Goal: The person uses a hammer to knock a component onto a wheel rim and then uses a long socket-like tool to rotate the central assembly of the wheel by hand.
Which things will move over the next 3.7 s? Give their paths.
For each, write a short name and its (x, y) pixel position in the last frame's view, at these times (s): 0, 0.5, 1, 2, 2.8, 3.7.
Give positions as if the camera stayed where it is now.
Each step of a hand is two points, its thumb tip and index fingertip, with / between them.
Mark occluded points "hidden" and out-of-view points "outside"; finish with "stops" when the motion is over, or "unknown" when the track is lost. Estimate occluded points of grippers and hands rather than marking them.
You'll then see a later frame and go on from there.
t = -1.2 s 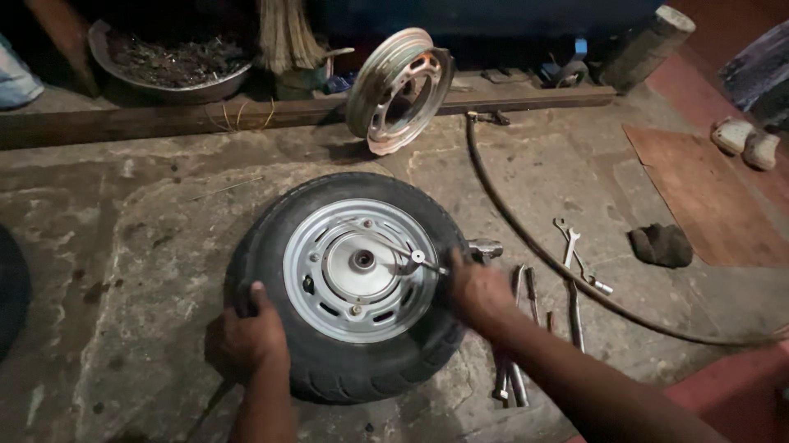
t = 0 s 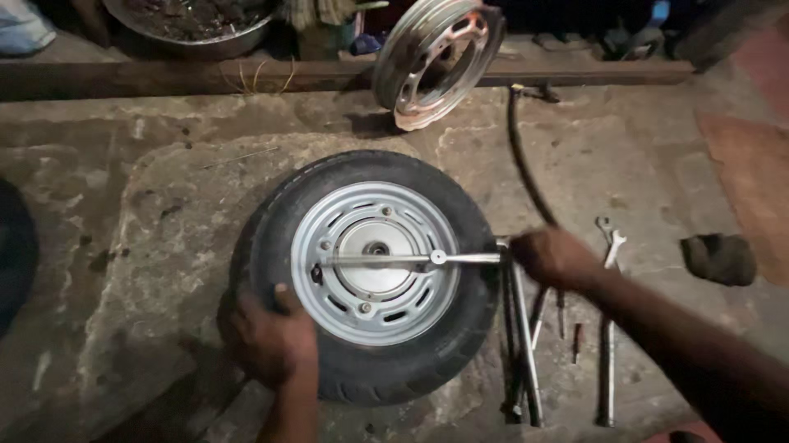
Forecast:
metal T-handle socket wrench: (436, 257) (437, 253) (436, 261) (431, 257) (435, 270) (352, 321)
left hand: (289, 289)/(235, 292) (271, 288)/(230, 292) (273, 290)/(231, 301) (271, 290)/(232, 301) (276, 291)/(231, 299) (252, 299)/(238, 295)
right hand: (515, 257)/(514, 254) (352, 252)/(347, 236) (519, 282)/(522, 285) (417, 370)/(425, 357) (471, 294)/(478, 283) (363, 316)/(358, 311)

